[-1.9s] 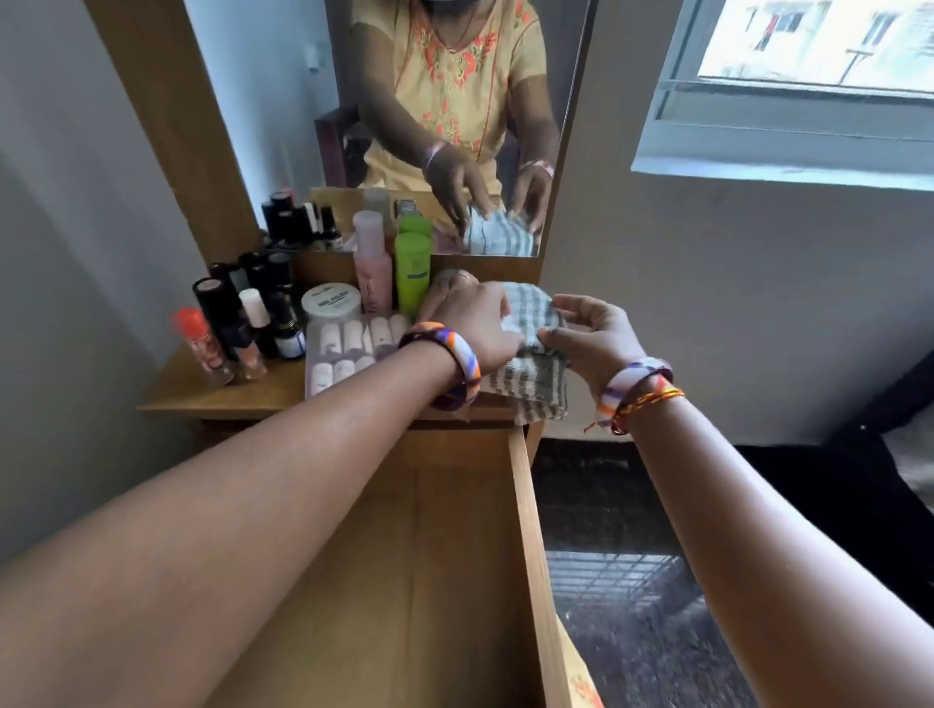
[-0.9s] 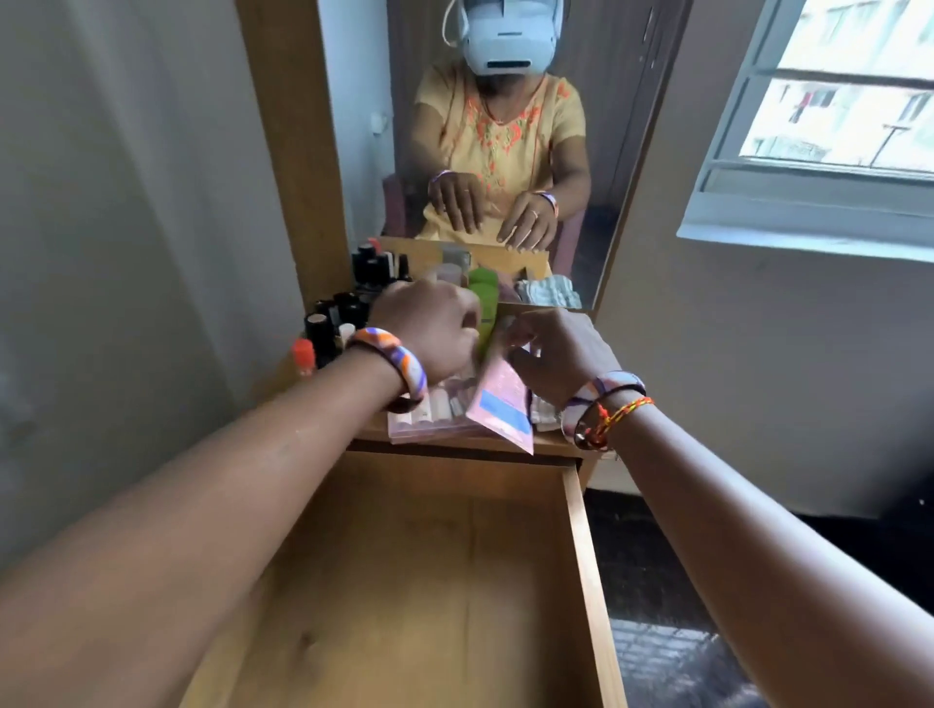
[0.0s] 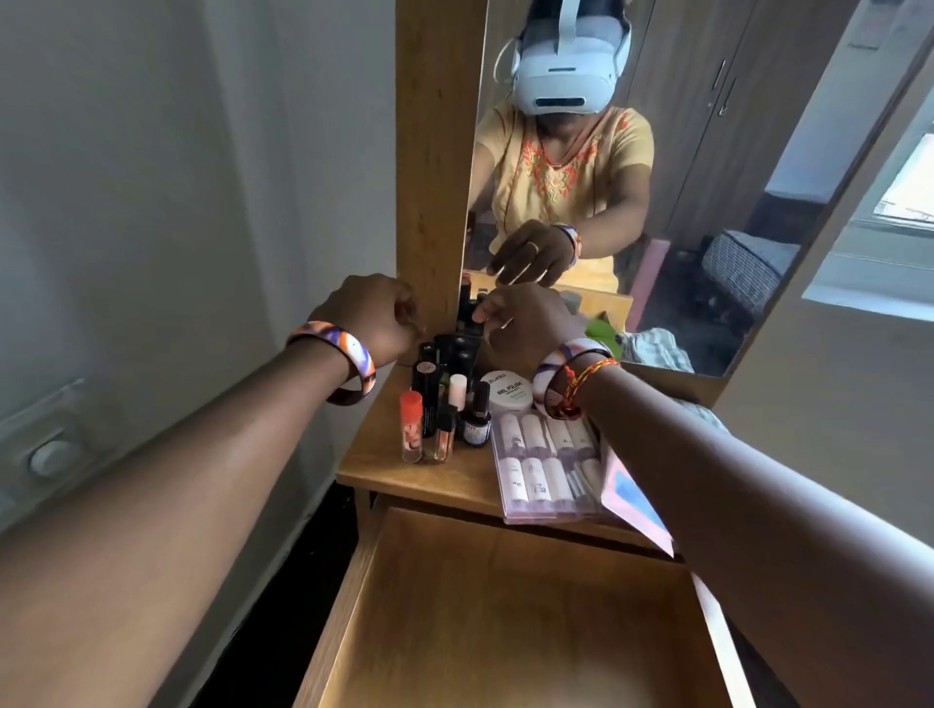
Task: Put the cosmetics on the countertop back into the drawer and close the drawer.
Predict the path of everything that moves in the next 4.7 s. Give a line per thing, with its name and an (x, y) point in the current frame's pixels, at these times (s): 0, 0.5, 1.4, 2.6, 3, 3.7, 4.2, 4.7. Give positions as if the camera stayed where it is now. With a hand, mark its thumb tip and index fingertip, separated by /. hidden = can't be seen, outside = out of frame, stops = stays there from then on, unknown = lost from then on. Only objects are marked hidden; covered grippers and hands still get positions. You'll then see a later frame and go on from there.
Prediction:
beige nail polish bottle: hidden hidden hidden (479, 332) (463, 463) (415, 586) (414, 557) (411, 547)
lime green nail polish bottle: hidden hidden hidden (548, 324) (530, 463) (452, 592) (443, 565) (443, 560)
left hand: (413, 321)/(420, 320) (426, 313)/(433, 305) (452, 325)/(445, 318) (512, 293)/(481, 272) (501, 415)/(471, 412) (434, 557)/(414, 542) (415, 518)/(402, 508) (414, 514)/(398, 504)
right hand: (501, 318)/(473, 313) (491, 337)/(459, 320) (476, 338)/(453, 325) (589, 288)/(575, 260) (571, 421)/(539, 396) (472, 572)/(454, 551) (464, 547)/(446, 524) (470, 549)/(450, 509)

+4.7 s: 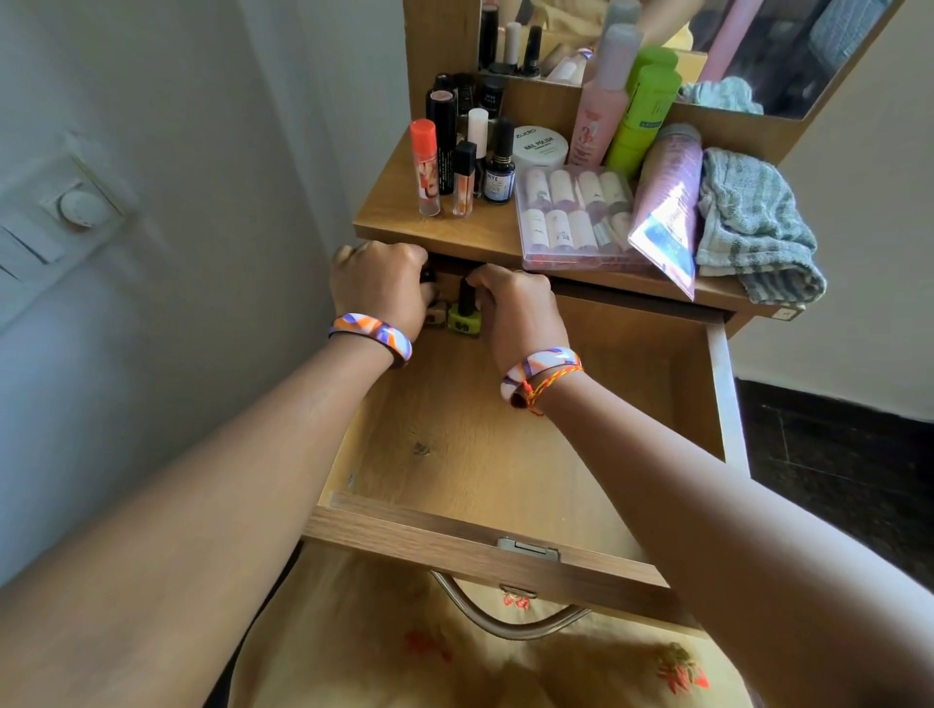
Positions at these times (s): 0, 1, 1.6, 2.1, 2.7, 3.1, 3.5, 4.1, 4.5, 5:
beige nail polish bottle: (435, 308) (427, 293) (424, 292) (427, 308) stops
orange-yellow nail polish bottle: hidden hidden hidden hidden hidden (462, 117) (437, 80) (448, 71) (457, 304) (432, 297)
left hand: (435, 270)/(419, 264) (434, 339)/(430, 336) (430, 345)/(421, 341) (463, 225)/(470, 242) (474, 49)/(465, 53) (474, 83)/(443, 88) (451, 10)/(426, 14) outside (488, 232)/(467, 230) (458, 235)/(438, 236)

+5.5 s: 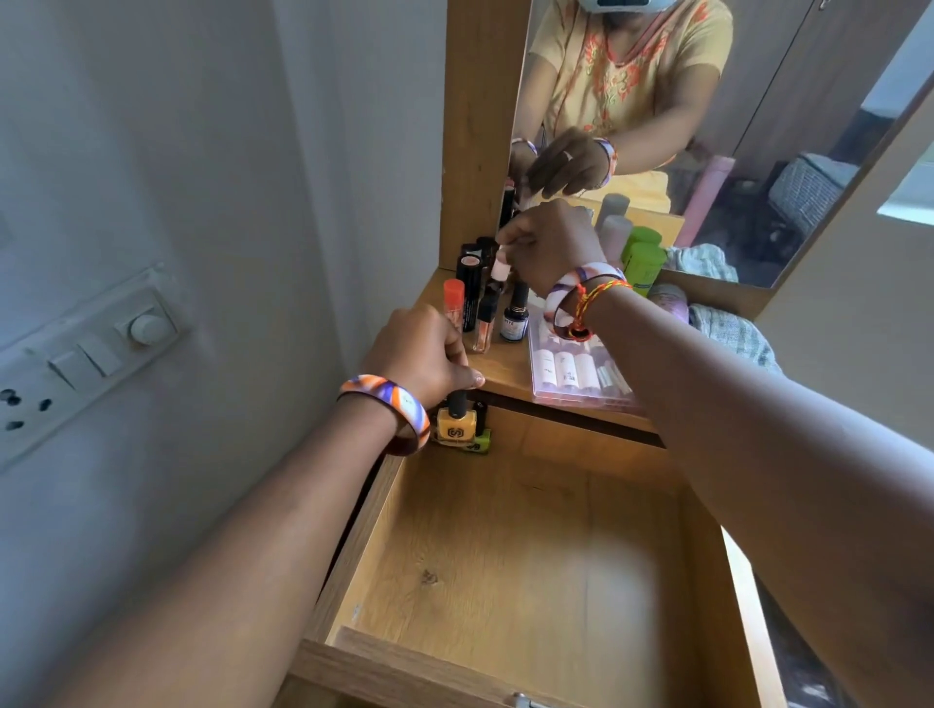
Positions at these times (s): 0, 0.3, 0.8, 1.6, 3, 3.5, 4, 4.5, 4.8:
orange-yellow nail polish bottle: (457, 422) (457, 417) (447, 463) (441, 459) (443, 451) (438, 444) stops
dark nail polish with pale pink cap: (498, 277) (526, 248) (525, 419) (470, 454) stops
lip balm with orange-red cap: (454, 304) (454, 304) (454, 304) (454, 304) (454, 304) (454, 304) (455, 313) (440, 329) (431, 417)
peach lip gloss with black cap: (483, 324) (483, 324) (483, 324) (483, 324) (483, 324) (483, 324) (483, 324) (485, 330) (486, 404)
left hand: (482, 370)/(466, 368) (481, 362)/(466, 362) (475, 407)/(452, 406) (453, 410)/(442, 407) (435, 413)/(444, 397) (447, 286)/(429, 264) (467, 292)/(461, 269) (453, 303)/(440, 285) (440, 406)/(444, 377)
right hand: (511, 243)/(498, 233) (538, 188)/(540, 181) (524, 353)/(528, 362) (471, 427)/(476, 416) (457, 460)/(471, 459) (458, 406)/(480, 417) (545, 278)/(525, 261) (489, 317)/(471, 292) (499, 392)/(485, 364)

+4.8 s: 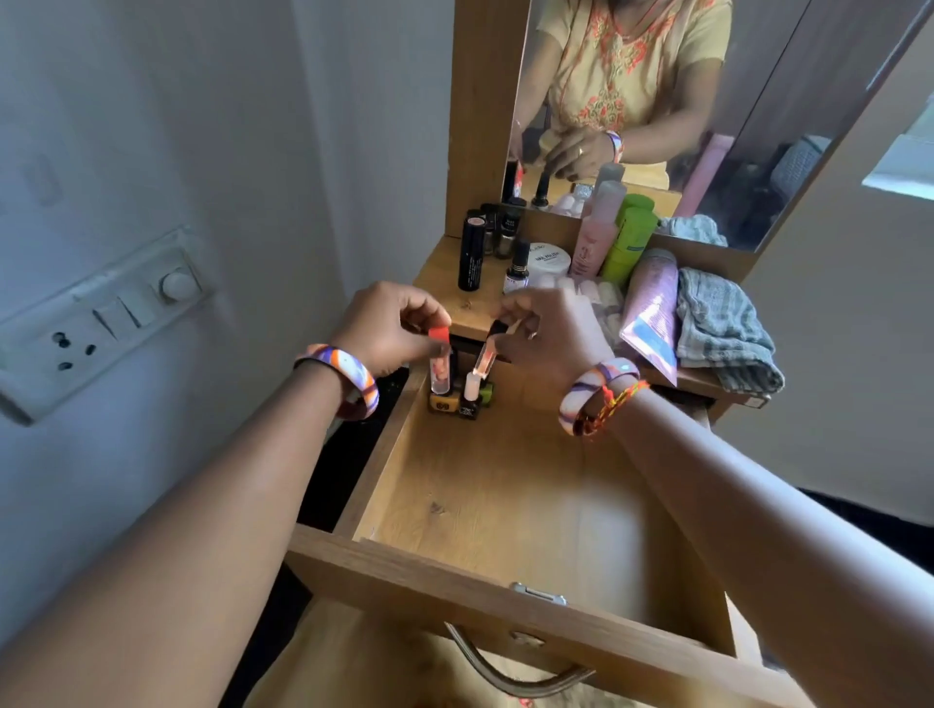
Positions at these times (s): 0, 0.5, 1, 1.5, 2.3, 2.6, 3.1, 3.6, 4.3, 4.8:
lip balm with orange-red cap: (439, 359) (439, 390) (435, 398) stops
peach lip gloss with black cap: (489, 350) (459, 412) (448, 412) stops
black lipstick tube: (471, 254) (471, 254) (471, 254) (471, 254) (471, 254) (471, 259) (459, 292) (433, 404) (421, 431) (420, 436)
black nail polish with white label: (517, 273) (517, 273) (517, 273) (517, 273) (517, 273) (516, 275) (506, 298) (466, 428) (444, 446) (445, 446)
left hand: (448, 349)/(451, 325) (444, 378)/(452, 362) (437, 384)/(447, 368) (436, 386)/(448, 364) (486, 252)/(476, 196) (471, 238)/(486, 205) (474, 271)/(471, 247) (441, 401)/(448, 375) (434, 411)/(437, 394) (429, 412)/(432, 402)
right hand: (501, 337)/(489, 313) (468, 407)/(455, 383) (456, 409)/(444, 384) (454, 410)/(444, 378) (532, 265)/(513, 238) (542, 262)/(513, 223) (517, 272)/(509, 256) (477, 408)/(465, 392) (452, 432)/(442, 416) (448, 432)/(440, 410)

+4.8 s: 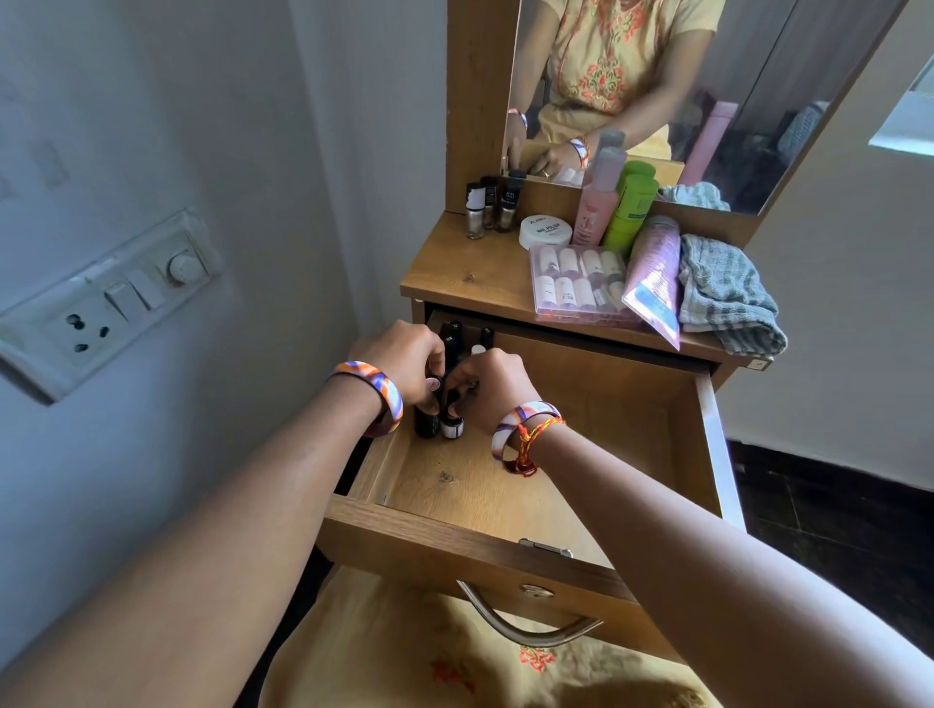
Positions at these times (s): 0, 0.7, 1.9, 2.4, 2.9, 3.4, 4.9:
silver nail polish with white-labelled cap: (474, 213) (474, 213) (469, 217) (451, 345) (423, 454) (419, 466) (417, 440)
rose glitter nail polish with black cap: (489, 204) (489, 204) (488, 206) (480, 337) (452, 449) (444, 458) (444, 445)
gold glitter nail polish with black cap: (506, 207) (506, 207) (512, 212) (511, 338) (489, 456) (471, 463) (441, 486)
left hand: (435, 384)/(438, 375) (473, 283)/(468, 265) (486, 191)/(484, 175) (471, 333)/(488, 311) (440, 446)/(463, 419) (427, 445)/(457, 430) (442, 369)/(435, 367)
right hand: (455, 403)/(447, 382) (506, 276)/(491, 265) (518, 193)/(513, 178) (516, 328)/(511, 310) (497, 454)/(496, 428) (470, 459)/(472, 431) (452, 504)/(456, 492)

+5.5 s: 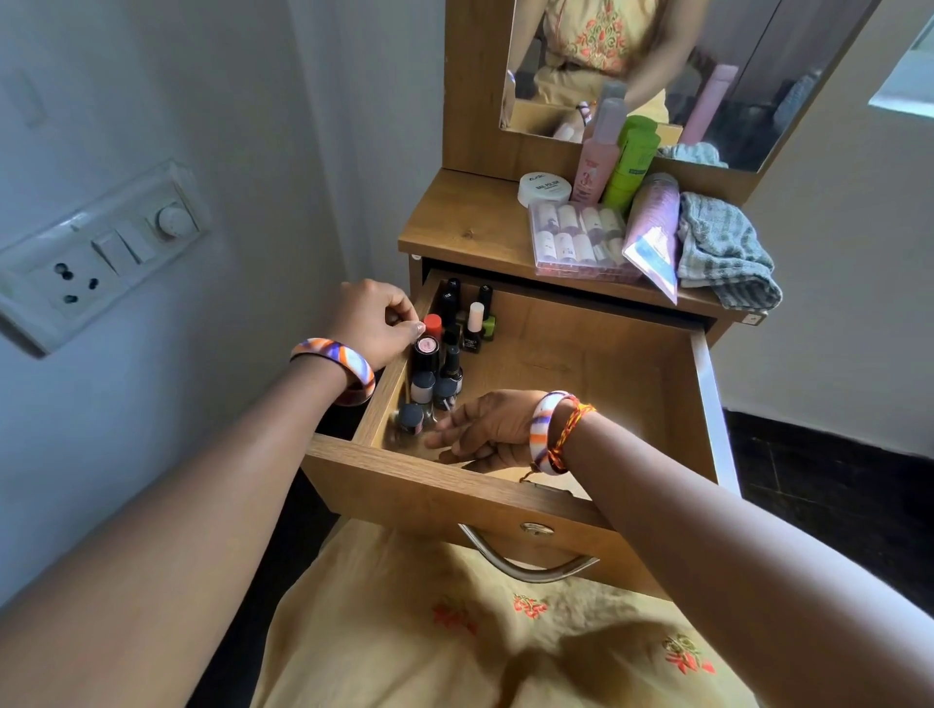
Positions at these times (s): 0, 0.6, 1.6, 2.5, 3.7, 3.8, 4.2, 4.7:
pink bottle with translucent cap: (597, 153) (597, 153) (597, 153) (597, 153) (597, 153) (597, 153) (601, 166) (591, 121)
lime green plastic bottle: (630, 169) (630, 169) (630, 169) (630, 169) (630, 169) (630, 169) (621, 181) (607, 172)
left hand: (419, 319)/(415, 325) (423, 308)/(419, 312) (428, 306)/(423, 311) (436, 301)/(429, 305) (568, 160)/(567, 132) (601, 128)/(599, 76) (625, 106)/(632, 95) (610, 68)/(616, 39)
right hand: (459, 452)/(436, 441) (455, 435)/(440, 395) (447, 431)/(441, 409) (442, 459)/(407, 440) (569, 259)/(547, 257) (605, 189)/(589, 185) (642, 149)/(631, 115) (620, 154)/(619, 125)

